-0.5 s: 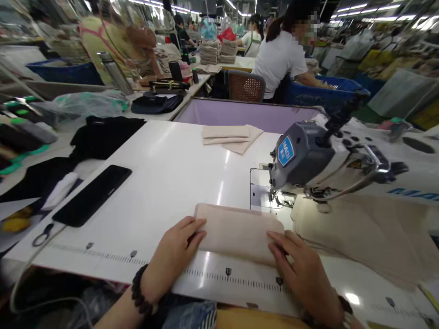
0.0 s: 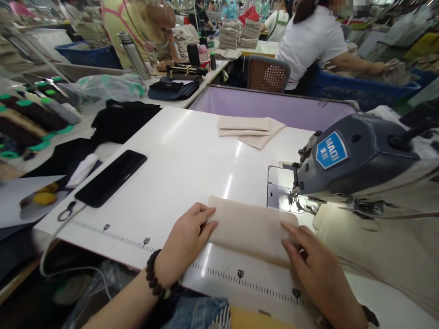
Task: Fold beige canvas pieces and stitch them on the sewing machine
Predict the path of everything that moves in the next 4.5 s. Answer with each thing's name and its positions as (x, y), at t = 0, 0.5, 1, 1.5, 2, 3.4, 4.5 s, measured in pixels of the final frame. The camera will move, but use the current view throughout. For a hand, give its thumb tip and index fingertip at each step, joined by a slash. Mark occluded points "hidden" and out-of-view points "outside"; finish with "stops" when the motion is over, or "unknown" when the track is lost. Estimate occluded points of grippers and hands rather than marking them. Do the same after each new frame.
left hand: (214, 220)/(218, 211) (213, 218)/(218, 212) (215, 218)/(216, 210) (218, 219)/(215, 209) (218, 218)/(216, 210) (215, 216)/(217, 209) (219, 222)/(233, 213)

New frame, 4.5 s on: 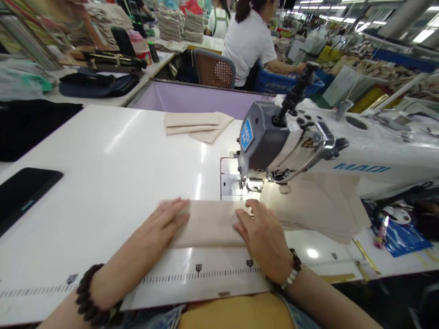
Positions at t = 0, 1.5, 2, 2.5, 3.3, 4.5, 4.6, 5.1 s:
folded beige canvas piece: (208, 223) hidden hidden (206, 207) (229, 185) (215, 211) (214, 215) (208, 245)

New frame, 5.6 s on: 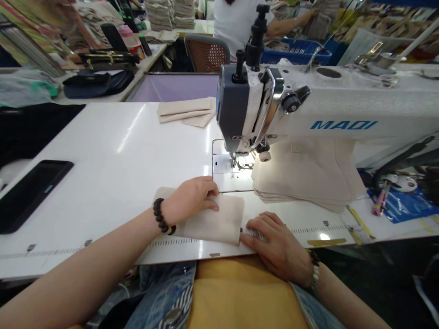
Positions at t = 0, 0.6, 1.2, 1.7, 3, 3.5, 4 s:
left hand: (217, 207)/(215, 198) (216, 200)/(216, 197) (215, 198)/(217, 196) (215, 196)/(220, 194) (218, 196)/(218, 196) stops
right hand: (253, 241)/(240, 239) (251, 242)/(239, 241) (245, 244)/(229, 233) (242, 246)/(224, 232) (242, 245)/(236, 227) (240, 249)/(237, 225) (239, 250)/(237, 227)

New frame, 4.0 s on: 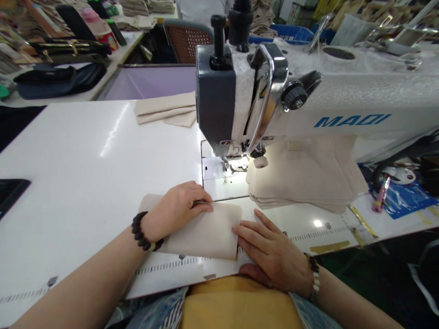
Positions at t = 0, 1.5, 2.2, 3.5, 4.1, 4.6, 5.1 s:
folded beige canvas piece: (192, 228) (190, 215) (196, 198) (210, 166) (211, 166) (208, 166) (206, 153)
left hand: (212, 205)/(210, 205) (203, 233)/(204, 201) (214, 239)/(212, 199) (227, 196)/(224, 169) (227, 195)/(222, 170) (224, 196)/(225, 199) unknown
right hand: (237, 269)/(233, 241) (229, 250)/(221, 230) (252, 223)/(231, 228) (232, 191)/(228, 186) (232, 191)/(229, 185) (232, 196)/(230, 196) (231, 185)/(227, 179)

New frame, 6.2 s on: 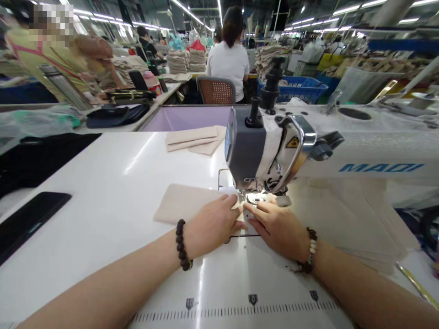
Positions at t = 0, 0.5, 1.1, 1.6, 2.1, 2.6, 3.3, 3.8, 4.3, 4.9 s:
folded beige canvas piece: (198, 207) (198, 219) (201, 221) (202, 196) (201, 190) (189, 190) (211, 222) (228, 200) (228, 195) (228, 193)
left hand: (246, 224)/(239, 217) (248, 235)/(242, 221) (242, 232)/(243, 241) (237, 211)/(244, 212) (235, 211)/(244, 202) (212, 195)/(222, 179) (214, 243)/(224, 225) (235, 220)/(241, 205) (234, 215)/(240, 203) (235, 212)/(239, 199)
right hand: (251, 218)/(245, 209) (253, 218)/(247, 215) (260, 235)/(251, 236) (257, 221)/(244, 208) (257, 221)/(244, 208) (256, 218)/(243, 210) (253, 217)/(245, 214) (254, 221)/(246, 220) (255, 220)/(246, 216) (255, 219)/(244, 211)

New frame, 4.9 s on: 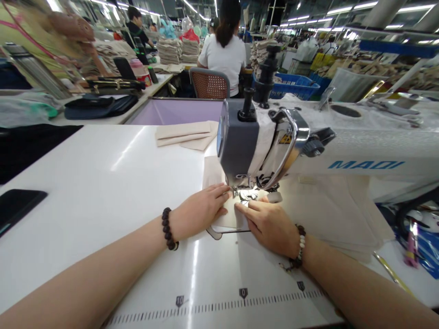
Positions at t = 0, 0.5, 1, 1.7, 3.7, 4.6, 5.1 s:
folded beige canvas piece: (220, 190) (219, 188) (215, 181) (215, 173) (192, 187) (202, 162) (206, 144)
left hand: (226, 209)/(231, 196) (227, 210)/(232, 202) (228, 212)/(234, 215) (231, 201)/(236, 199) (227, 204)/(236, 205) (209, 196)/(213, 183) (209, 194)/(214, 181)

